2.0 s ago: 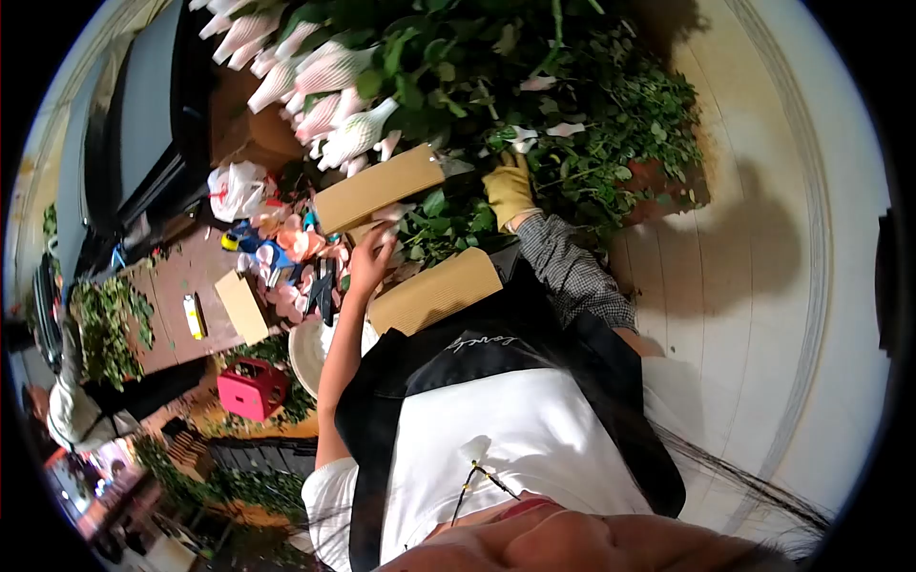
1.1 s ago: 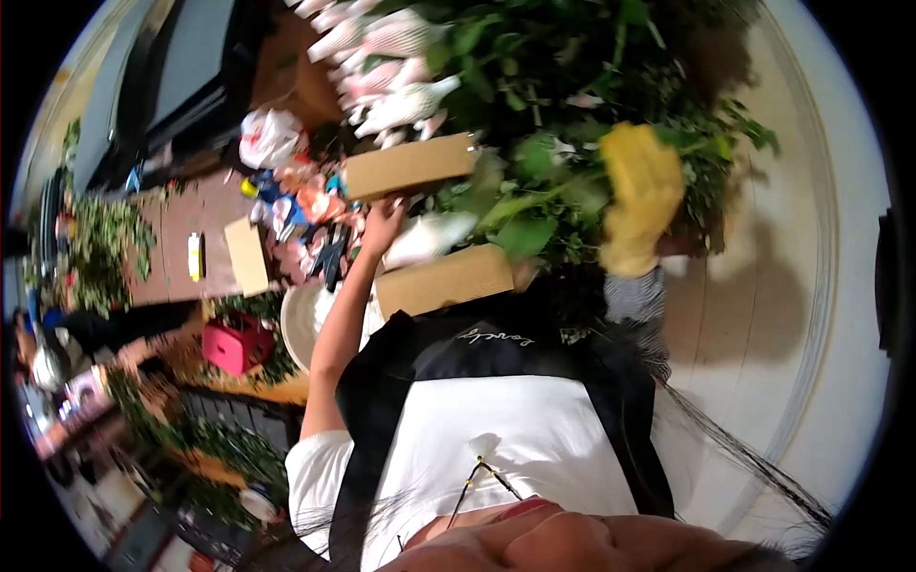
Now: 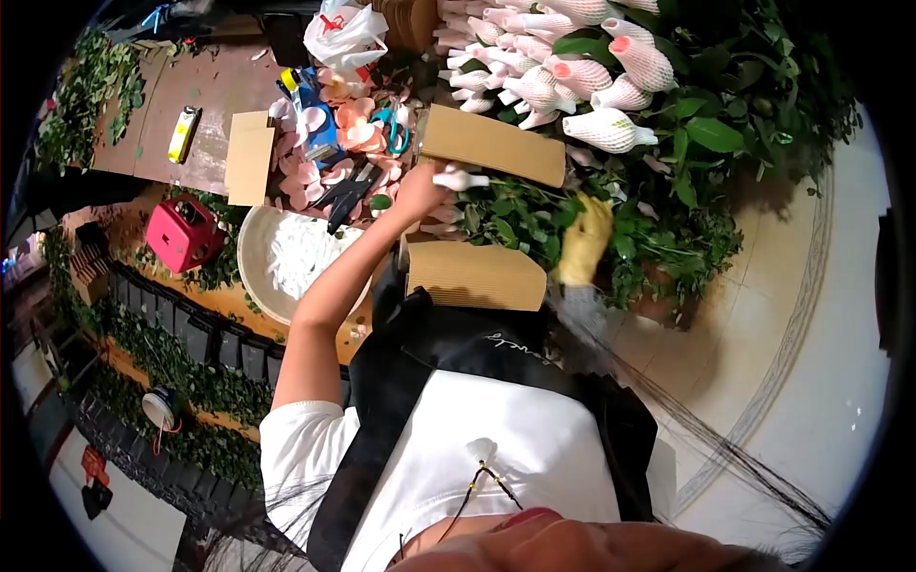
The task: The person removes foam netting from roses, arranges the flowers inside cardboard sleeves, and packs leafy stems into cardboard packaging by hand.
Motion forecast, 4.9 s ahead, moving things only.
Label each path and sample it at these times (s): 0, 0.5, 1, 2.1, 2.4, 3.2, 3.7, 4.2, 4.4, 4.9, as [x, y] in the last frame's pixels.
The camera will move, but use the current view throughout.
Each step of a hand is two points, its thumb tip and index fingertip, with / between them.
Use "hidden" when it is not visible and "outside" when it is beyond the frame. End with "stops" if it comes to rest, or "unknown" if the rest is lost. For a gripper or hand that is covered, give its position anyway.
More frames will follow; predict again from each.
pink rose with leafy stem: [494, 204] [451, 208] [451, 208] [451, 208] [455, 213] [445, 205] stops
white foam net sleeves: hidden [443, 217] [436, 207] [378, 180] [433, 198] [421, 187] [414, 180] [395, 212] [387, 211] [368, 210]
left hand: [452, 188]/[449, 171] [410, 201]/[412, 202] [419, 210]/[423, 196] [416, 189]/[407, 193] [446, 211]/[440, 212] [449, 191]/[435, 187] [420, 185]/[421, 188] [431, 183]/[421, 179] [440, 176]/[429, 175] [418, 189]/[404, 185]
right hand: [586, 216]/[582, 195] [503, 237]/[487, 199] [463, 234]/[467, 228] [467, 219]/[472, 212] [469, 218]/[473, 212] [471, 201]/[477, 189] [471, 200]/[478, 190] [480, 186]/[491, 190] [473, 190]/[487, 183] [471, 182]/[476, 162]

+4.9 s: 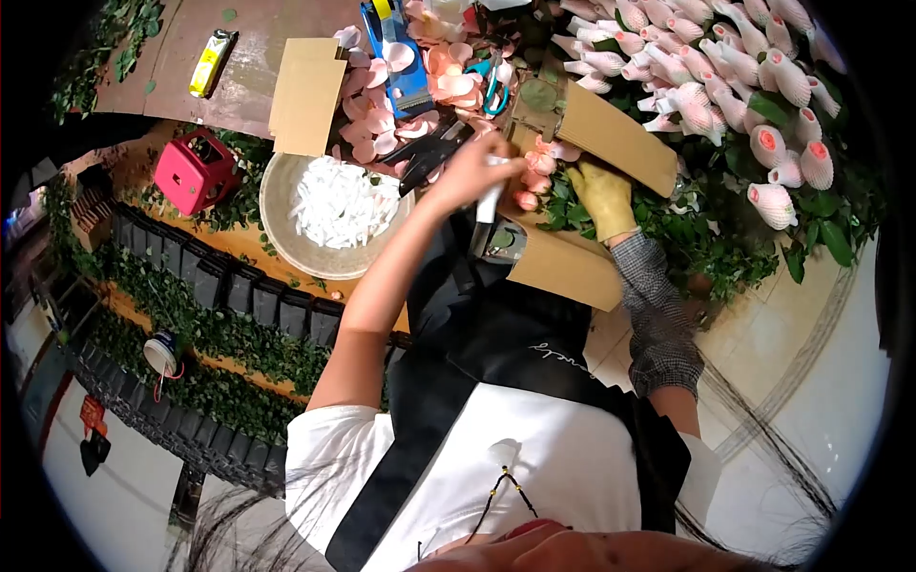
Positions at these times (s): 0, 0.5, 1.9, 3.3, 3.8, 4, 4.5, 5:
pink rose with leafy stem: [537, 182] [537, 182] [594, 202] [603, 222] [602, 219] [605, 221] [582, 194] [582, 194]
white foam net sleeves: [491, 193] [370, 230] hidden hidden hidden hidden hidden hidden
left hand: [523, 165]/[502, 155] [364, 224]/[355, 226] [595, 223]/[593, 200] [599, 224]/[602, 217] [583, 231]/[599, 216] [591, 233]/[606, 218] [486, 167]/[476, 174] [519, 202]/[528, 190]
right hand: [568, 164]/[576, 143] [578, 167]/[581, 150] [606, 220]/[606, 192] [609, 233]/[612, 206] [603, 230]/[607, 203] [606, 232]/[607, 204] [595, 190]/[600, 168] [548, 219]/[555, 209]

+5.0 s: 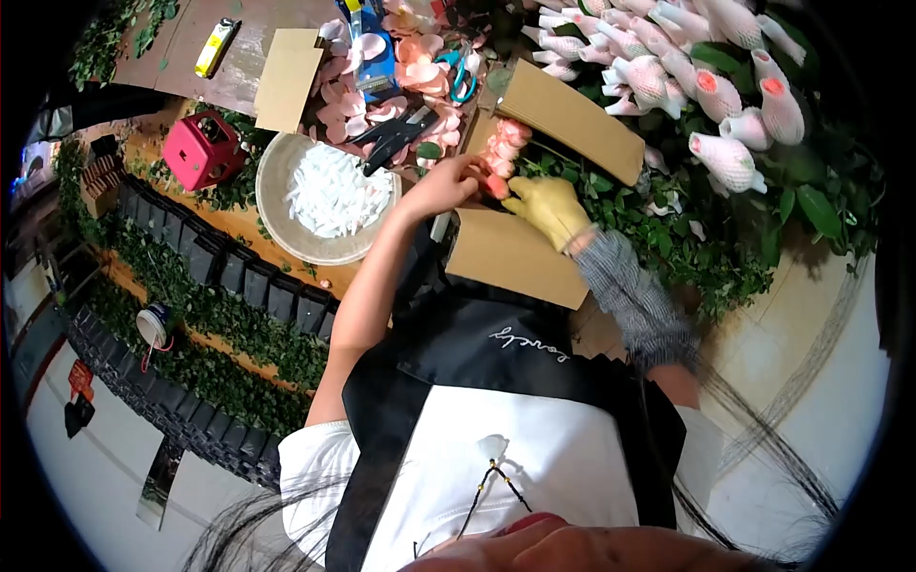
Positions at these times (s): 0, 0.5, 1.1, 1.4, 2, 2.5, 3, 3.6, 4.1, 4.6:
pink rose with leafy stem: [495, 187] [548, 215] [541, 209] [537, 212] [543, 210] [556, 202] [556, 201] [552, 197] [546, 202] [503, 182]
left hand: [475, 183]/[488, 174] [538, 235]/[542, 200] [532, 237]/[533, 218] [530, 216]/[543, 200] [440, 106]/[427, 74] [396, 120]/[383, 121] [543, 203]/[539, 194] [542, 215]/[532, 202] [520, 196]/[514, 187] [432, 148]/[422, 141]
right hand: [507, 204]/[517, 195] [547, 235]/[549, 208] [549, 229]/[551, 199] [542, 229]/[543, 203] [538, 224]/[546, 210] [545, 212]/[547, 208] [551, 221]/[555, 206] [550, 221]/[559, 218] [546, 217]/[559, 219] [525, 212]/[533, 201]

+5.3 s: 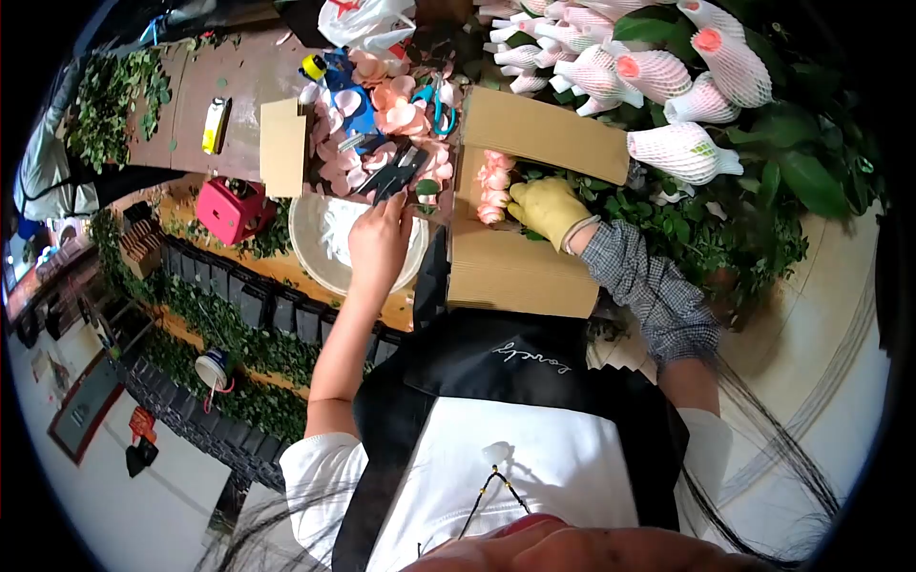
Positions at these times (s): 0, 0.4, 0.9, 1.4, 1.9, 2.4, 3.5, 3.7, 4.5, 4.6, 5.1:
left hand: [408, 207]/[401, 195] [467, 190]/[462, 192] [463, 198]/[465, 191] [482, 219]/[486, 201] [483, 202]/[484, 191] [494, 179]/[472, 155] [415, 194]/[415, 185] [417, 209]/[419, 204] [448, 198]/[448, 195] [457, 188]/[464, 194] [482, 184]/[484, 189]
right hand: [511, 204]/[524, 198] [508, 210]/[519, 211] [494, 223]/[509, 205] [506, 193]/[511, 188] [505, 182]/[516, 170] [512, 192]/[519, 166] [499, 193]/[500, 174] [490, 205]/[499, 196] [495, 209]/[512, 198] [495, 214]/[511, 200] [500, 220]/[504, 206]

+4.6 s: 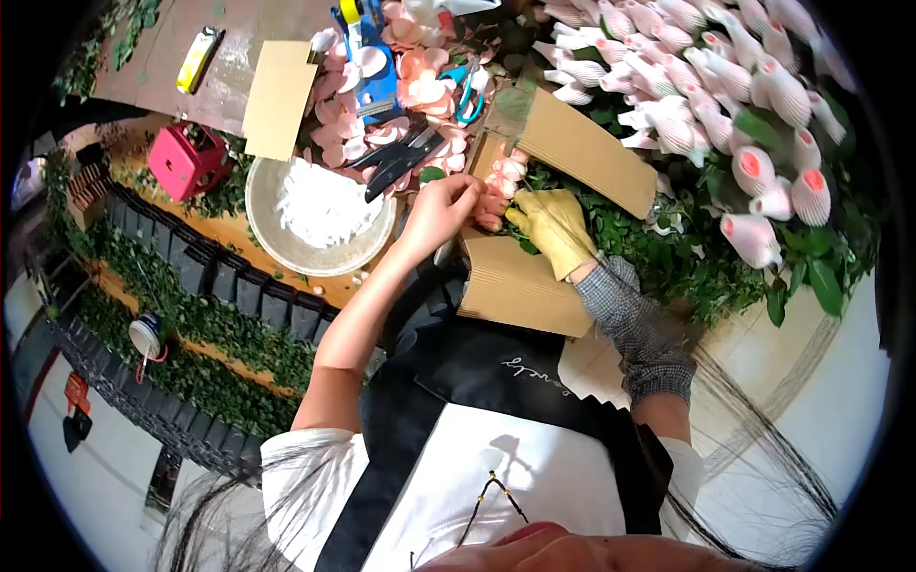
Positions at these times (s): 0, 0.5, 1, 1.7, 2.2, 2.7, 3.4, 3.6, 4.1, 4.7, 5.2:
large corrugated cardboard sheet: hidden hidden hidden hidden hidden hidden outside hidden outside hidden [667, 226]
left hand: [476, 186]/[479, 193] [492, 184]/[491, 188] [508, 200]/[505, 192] [510, 203]/[505, 196] [513, 205]/[506, 198] [512, 207]/[505, 196] [513, 214]/[510, 199] [514, 213]/[510, 199] [511, 208]/[511, 197] [510, 207]/[511, 196] [525, 206]/[517, 194]
right hand: [505, 219]/[524, 208] [510, 227]/[516, 212] outside outside outside outside outside outside outside unknown

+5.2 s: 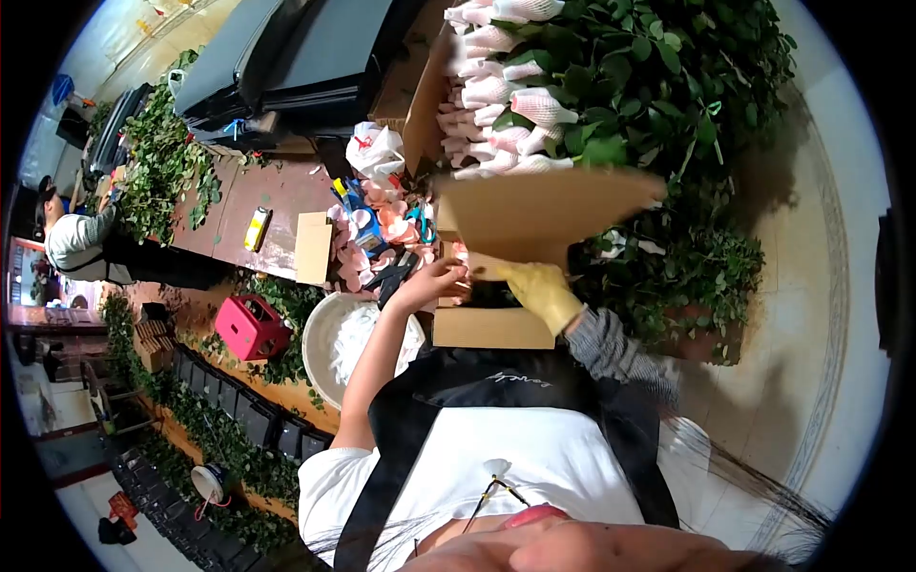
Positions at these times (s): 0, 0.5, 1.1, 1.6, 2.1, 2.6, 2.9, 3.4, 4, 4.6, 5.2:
large corrugated cardboard sheet: [537, 217] [519, 257] [490, 254] [491, 217] [487, 241] stops
small cardboard rectangle: [313, 249] [313, 249] [313, 249] [313, 249] [313, 249] [308, 235] [453, 273] [467, 279] [486, 269] stops
leafy rose in white foam net: hidden hidden hidden hidden hidden hidden [574, 215] [574, 215] [574, 215] [632, 231] [607, 272]
left hand: [457, 261]/[463, 266] [462, 289]/[457, 282] [451, 289]/[441, 294] [487, 250]/[486, 211] [431, 238]/[429, 213] [331, 253]/[298, 232] [446, 271]/[449, 277] [469, 272]/[457, 273] [492, 307]/[496, 294] [495, 302]/[494, 286] [491, 306]/[494, 276]
right hand: [515, 280]/[505, 268] [500, 302]/[484, 276] [487, 291]/[468, 252] [484, 290]/[467, 251] [482, 291]/[469, 254] [487, 296]/[471, 251] [490, 287]/[474, 264] [482, 276]/[474, 257] [528, 326]/[532, 326] [695, 258]/[700, 244] [684, 291]/[689, 272]

